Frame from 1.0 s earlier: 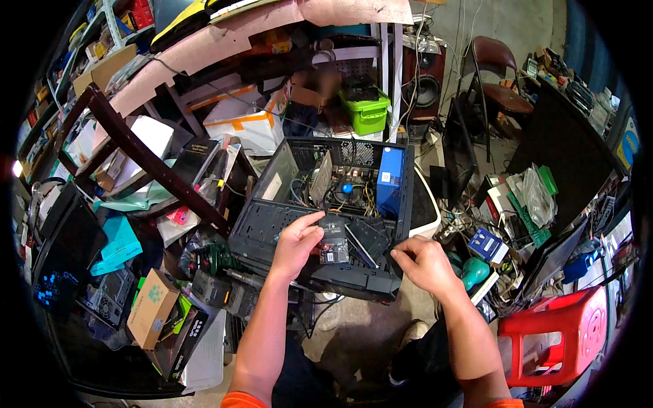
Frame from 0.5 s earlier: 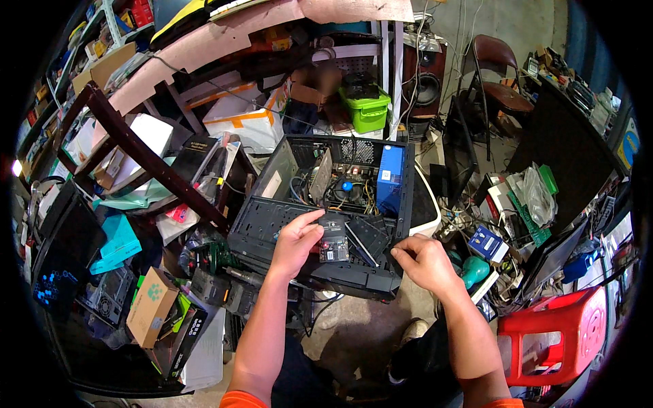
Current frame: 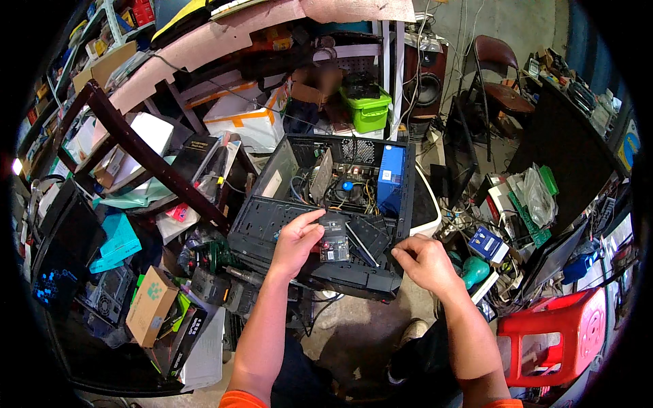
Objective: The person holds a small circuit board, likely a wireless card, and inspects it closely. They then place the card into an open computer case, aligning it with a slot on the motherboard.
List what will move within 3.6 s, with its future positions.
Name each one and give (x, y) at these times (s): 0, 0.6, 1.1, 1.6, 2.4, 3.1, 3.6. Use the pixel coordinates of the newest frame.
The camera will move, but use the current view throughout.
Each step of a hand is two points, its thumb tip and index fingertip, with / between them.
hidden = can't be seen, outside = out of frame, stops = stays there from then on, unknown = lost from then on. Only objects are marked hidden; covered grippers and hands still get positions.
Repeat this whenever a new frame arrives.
right hand: (400, 252)/(402, 249) (400, 253)/(402, 249) (401, 253)/(404, 249) (402, 253)/(406, 250) (402, 258)/(406, 252) (437, 273)/(449, 277) (448, 304)/(460, 309)

